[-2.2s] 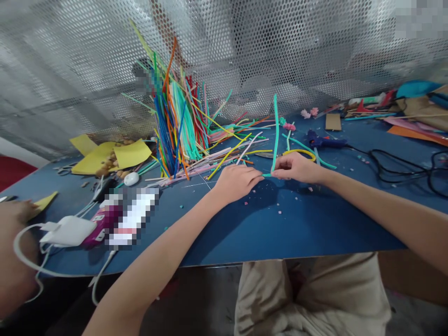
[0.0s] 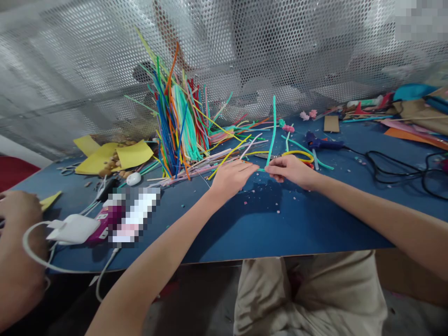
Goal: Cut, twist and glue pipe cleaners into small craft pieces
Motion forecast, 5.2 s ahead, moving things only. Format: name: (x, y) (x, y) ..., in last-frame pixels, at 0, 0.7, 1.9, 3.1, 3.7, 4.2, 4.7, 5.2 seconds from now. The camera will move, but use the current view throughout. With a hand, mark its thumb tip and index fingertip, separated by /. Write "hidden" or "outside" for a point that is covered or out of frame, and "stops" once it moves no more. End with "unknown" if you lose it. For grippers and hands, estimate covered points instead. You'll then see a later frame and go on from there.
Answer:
teal pipe cleaner on thin wire: (274, 138) (276, 140) (266, 125) (271, 154) (279, 131) (273, 133) (269, 119) (283, 110)
right hand: (265, 173)/(271, 175) (267, 174)/(275, 176) (265, 174)/(266, 176) (268, 171)/(262, 168) (275, 168)/(265, 165) (277, 168)/(265, 168) (279, 168)/(266, 166) (273, 167)/(263, 165)

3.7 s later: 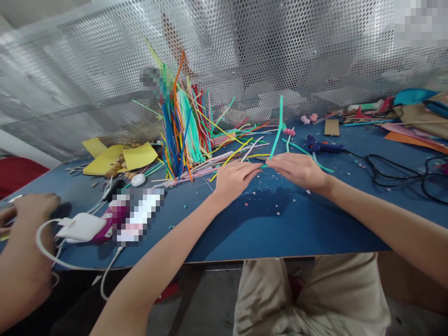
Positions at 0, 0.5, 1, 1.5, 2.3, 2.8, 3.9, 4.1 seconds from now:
teal pipe cleaner on thin wire: (279, 134) (274, 137) (269, 123) (283, 115) (312, 137) (273, 148) (313, 145) (324, 172)
left hand: (260, 172)/(261, 167) (259, 173)/(259, 170) (257, 171)/(259, 176) (256, 169)/(257, 168) (255, 169)/(257, 167) (252, 170)/(259, 166) (264, 177)/(264, 175) (258, 165)/(261, 176)
right hand: (275, 170)/(265, 167) (277, 170)/(265, 170) (279, 171)/(267, 168) (273, 170)/(263, 167) (267, 166)/(267, 170) (267, 167)/(270, 171) (271, 160)/(271, 162) (271, 166)/(268, 166)

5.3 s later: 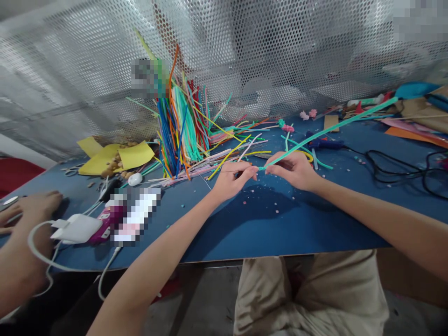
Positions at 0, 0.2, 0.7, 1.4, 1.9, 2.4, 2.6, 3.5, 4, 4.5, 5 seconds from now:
teal pipe cleaner on thin wire: (318, 134) (291, 145) (272, 164) (323, 215) (330, 188) (321, 140) (279, 152) (327, 216) (329, 148) (278, 136) (288, 219)
left hand: (257, 169)/(255, 183) (259, 174)/(257, 184) (265, 191)/(260, 188) (259, 163)/(252, 185) (258, 164)/(256, 180) (257, 170)/(258, 183) (262, 185)/(262, 188) (257, 161)/(255, 178) (256, 169)/(256, 178) (259, 173)/(257, 185) (259, 164)/(259, 177)
right hand: (268, 170)/(267, 172) (268, 170)/(269, 175) (272, 183)/(282, 185) (272, 178)/(268, 177) (268, 174)/(265, 168) (267, 172)/(267, 174) (272, 179)/(277, 185) (275, 175)/(269, 172) (268, 173)/(268, 172) (268, 180)/(275, 180) (272, 170)/(267, 168)

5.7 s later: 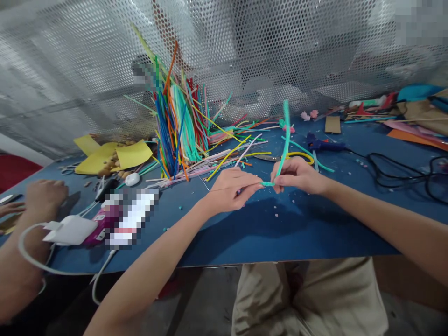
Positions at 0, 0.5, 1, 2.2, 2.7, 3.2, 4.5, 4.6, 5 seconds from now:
teal pipe cleaner on thin wire: (286, 149) (280, 161) (275, 161) (275, 139) (263, 171) (310, 152) (264, 171) (262, 171) (313, 149)
left hand: (260, 188)/(263, 187) (257, 181)/(260, 184) (255, 176)/(259, 185) (261, 184)/(260, 182) (255, 176)/(259, 172) (252, 170)/(254, 167) (256, 178)/(259, 178) (255, 174)/(258, 173) (251, 175)/(255, 175)
right hand: (273, 183)/(275, 186) (272, 182)/(273, 184) (269, 176)/(273, 182) (273, 173)/(266, 167) (269, 175)/(263, 175) (266, 172)/(264, 170) (267, 169)/(264, 168) (265, 172)/(262, 171) (269, 172)/(262, 170)

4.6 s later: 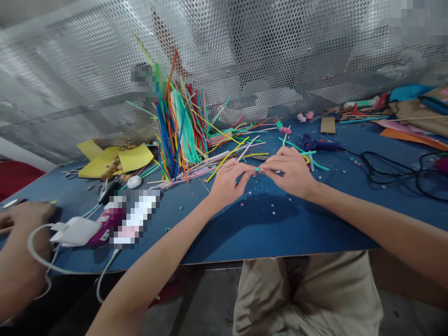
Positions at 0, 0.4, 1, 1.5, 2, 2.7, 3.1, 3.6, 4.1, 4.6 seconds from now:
teal pipe cleaner on thin wire: (259, 170) (306, 149) (258, 170) (261, 168) (258, 168) (258, 168) (258, 168) (256, 166) (260, 168) (254, 164)

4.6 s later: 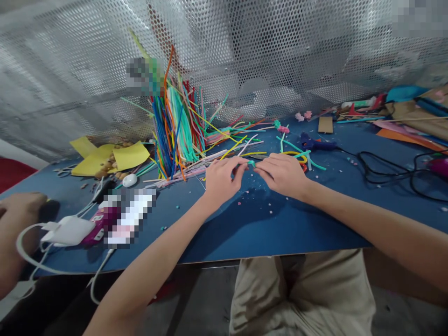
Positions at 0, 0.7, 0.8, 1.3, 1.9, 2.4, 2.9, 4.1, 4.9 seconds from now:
teal pipe cleaner on thin wire: (252, 163) (253, 165) (252, 165) (257, 169) (254, 166) (256, 168) (260, 170) (261, 171) (233, 138)
left hand: (246, 166)/(247, 166) (248, 167)/(250, 168) (246, 167)/(247, 166) (248, 173)/(250, 173) (249, 170)/(255, 164) (250, 169)/(254, 165) (254, 175)/(253, 172) (255, 179)/(254, 176) (229, 154)/(227, 153)
right hand: (257, 171)/(257, 171) (258, 172)/(258, 171) (258, 173)/(259, 171) (261, 166)/(258, 165) (259, 172)/(260, 171) (258, 176)/(263, 174) (263, 170)/(263, 169) (264, 167)/(262, 167) (287, 166)/(279, 157)

